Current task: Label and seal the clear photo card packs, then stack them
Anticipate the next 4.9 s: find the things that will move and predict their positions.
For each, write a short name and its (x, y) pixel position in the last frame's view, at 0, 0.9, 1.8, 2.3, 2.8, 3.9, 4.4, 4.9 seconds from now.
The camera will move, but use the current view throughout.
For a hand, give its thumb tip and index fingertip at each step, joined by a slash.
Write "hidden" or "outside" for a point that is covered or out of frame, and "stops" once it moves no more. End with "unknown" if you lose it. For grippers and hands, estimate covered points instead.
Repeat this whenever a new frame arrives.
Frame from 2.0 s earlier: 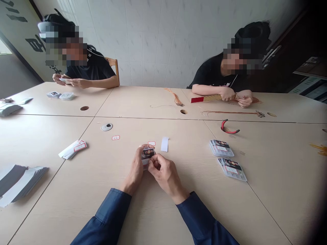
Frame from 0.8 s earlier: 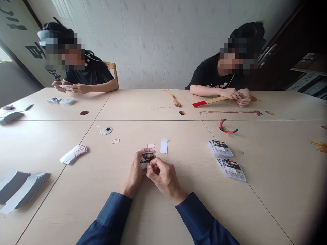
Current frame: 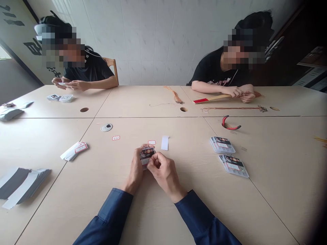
right hand: (150, 162)/(153, 166) (150, 161)/(152, 165) (150, 160)/(152, 165) (152, 163)/(152, 167) (149, 161)/(152, 168) (150, 155)/(153, 161) stops

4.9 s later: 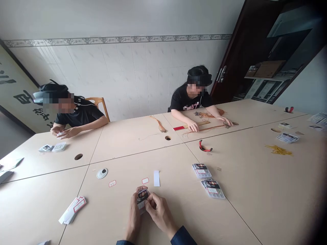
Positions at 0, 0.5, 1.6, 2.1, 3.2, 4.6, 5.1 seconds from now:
right hand: (145, 201)/(149, 208) (148, 198)/(149, 206) (147, 204)/(148, 208) (148, 204)/(149, 208) (147, 203)/(150, 208) (147, 209)/(147, 212) (146, 210)/(148, 214)

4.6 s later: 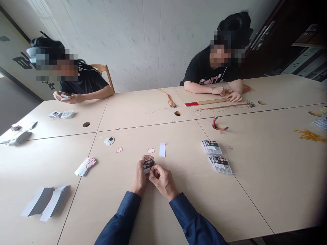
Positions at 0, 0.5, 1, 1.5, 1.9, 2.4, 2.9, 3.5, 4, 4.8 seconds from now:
right hand: (151, 173)/(151, 175) (150, 173)/(151, 176) (150, 174)/(151, 177) (152, 171)/(152, 175) (152, 170)/(153, 174) (152, 171)/(152, 173) (153, 168)/(155, 171) (154, 164)/(158, 173) (155, 164)/(155, 166) (160, 161)/(158, 163)

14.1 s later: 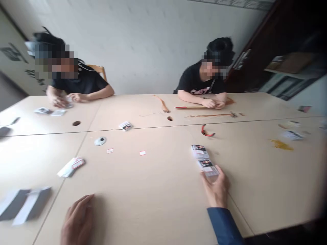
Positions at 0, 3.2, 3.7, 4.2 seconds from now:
left hand: (89, 209)/(93, 198) (156, 240)/(168, 235) unknown
right hand: (202, 170)/(214, 165) (137, 233)/(133, 206) unknown

